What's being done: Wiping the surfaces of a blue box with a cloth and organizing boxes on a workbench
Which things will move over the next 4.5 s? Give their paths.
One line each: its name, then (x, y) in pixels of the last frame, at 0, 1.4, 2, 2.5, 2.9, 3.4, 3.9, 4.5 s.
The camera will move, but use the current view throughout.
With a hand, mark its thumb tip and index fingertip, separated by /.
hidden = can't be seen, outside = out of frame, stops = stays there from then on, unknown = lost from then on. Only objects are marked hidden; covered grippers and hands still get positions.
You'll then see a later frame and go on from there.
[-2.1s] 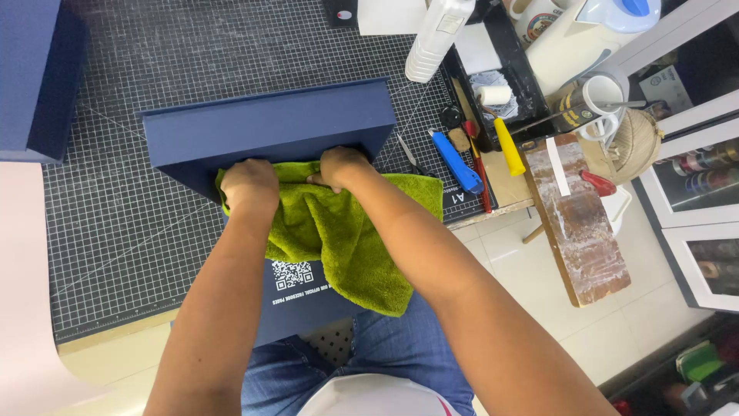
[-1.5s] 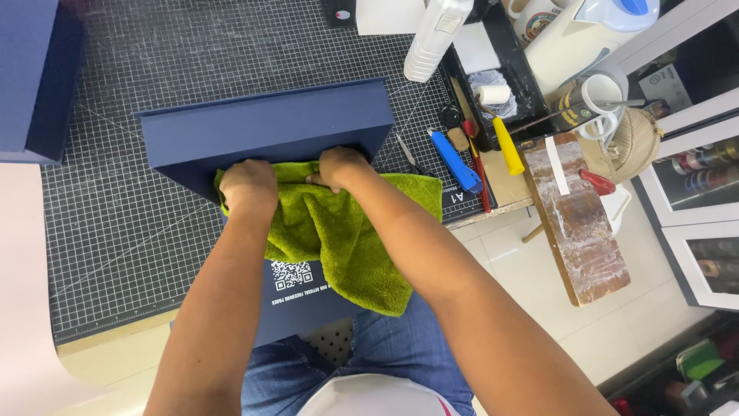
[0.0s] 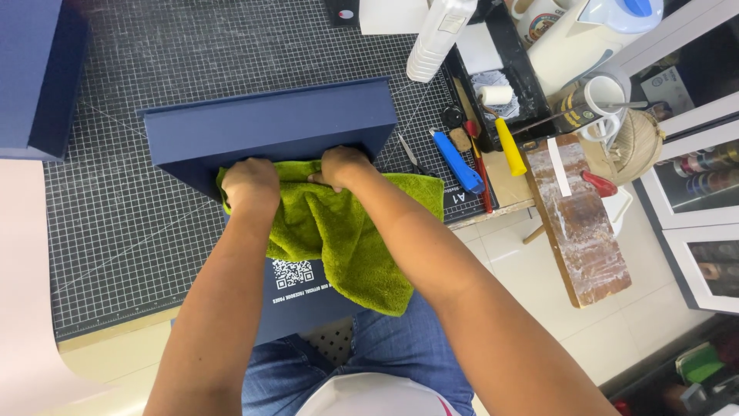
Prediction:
left hand: (253, 188)/(257, 191) (253, 198)/(262, 208) (253, 205)/(251, 199) (273, 207)/(247, 198) (272, 204)/(262, 193) (273, 224)/(259, 201) (270, 215)/(255, 197) (283, 225)/(266, 211)
right hand: (308, 180)/(337, 192) (307, 183)/(331, 181) (309, 181)/(329, 178) (307, 184)/(330, 180) (310, 186)/(327, 180) (296, 200)/(310, 199) (290, 188)/(308, 201) (299, 185)/(321, 203)

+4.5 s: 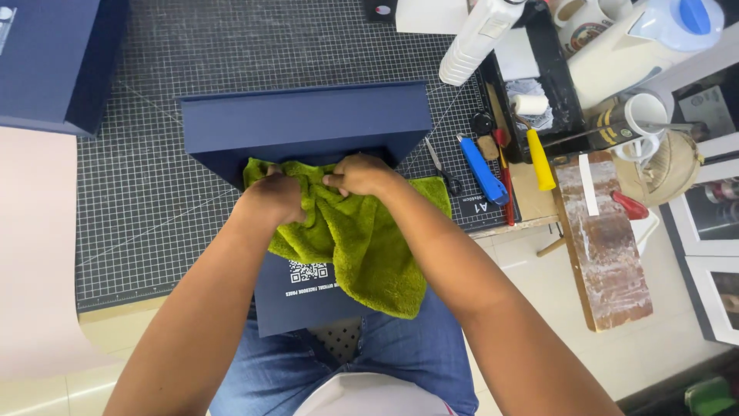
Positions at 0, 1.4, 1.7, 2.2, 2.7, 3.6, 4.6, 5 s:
right hand: (323, 179)/(343, 198) (336, 192)/(342, 192) stops

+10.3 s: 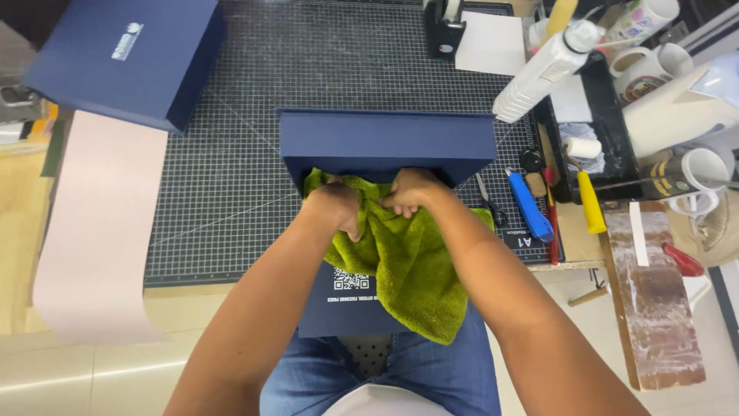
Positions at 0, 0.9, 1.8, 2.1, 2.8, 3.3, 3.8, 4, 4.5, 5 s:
left hand: (357, 245)/(343, 211) (365, 225)/(345, 193) (377, 214)/(369, 197) (373, 223)/(352, 198) (358, 228)/(330, 203) (359, 233)/(329, 201) (368, 212)/(355, 190) (381, 223)/(366, 195) (362, 236)/(336, 202) (367, 217)/(345, 209)
right hand: (377, 205)/(396, 215) (381, 205)/(399, 214) (405, 216)/(401, 203) (390, 200)/(394, 200) (364, 200)/(369, 206) (386, 196)/(398, 206) (390, 199)/(395, 203) (390, 197)/(399, 204) (379, 192)/(392, 206) (395, 210)/(393, 207)

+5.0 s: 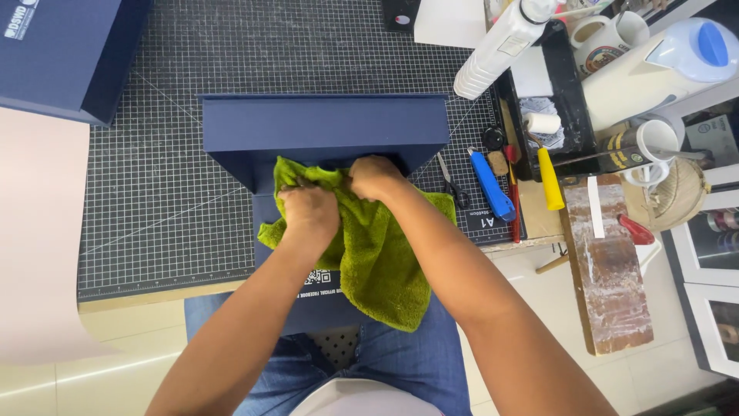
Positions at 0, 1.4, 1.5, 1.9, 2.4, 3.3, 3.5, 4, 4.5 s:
left hand: (329, 206)/(306, 199) (306, 195)/(298, 196) (304, 197)/(297, 195) (299, 198)/(298, 204) (300, 197)/(294, 195) (324, 206)/(288, 177) (325, 214)/(290, 180) (304, 206)/(293, 181) (321, 213)/(291, 184)
right hand: (357, 197)/(354, 194) (326, 188)/(336, 190) (319, 195)/(330, 192) (332, 184)/(343, 188) (338, 184)/(353, 187) (343, 182)/(353, 185) (342, 180)/(352, 182) (319, 191)/(326, 195) (337, 187)/(349, 192)

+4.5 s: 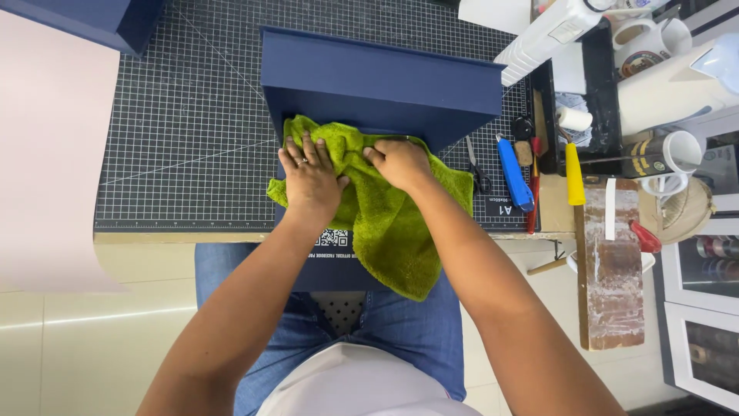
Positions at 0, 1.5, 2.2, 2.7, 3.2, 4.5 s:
left hand: (347, 176)/(319, 143) (338, 179)/(317, 147) (374, 178)/(355, 148) (347, 172)/(321, 138) (349, 173)/(320, 136) (341, 181)/(318, 148)
right hand: (366, 152)/(375, 160) (355, 151)/(361, 156) (384, 151)/(390, 155) (351, 147)/(355, 151) (372, 141)/(384, 145) (350, 151)/(354, 154)

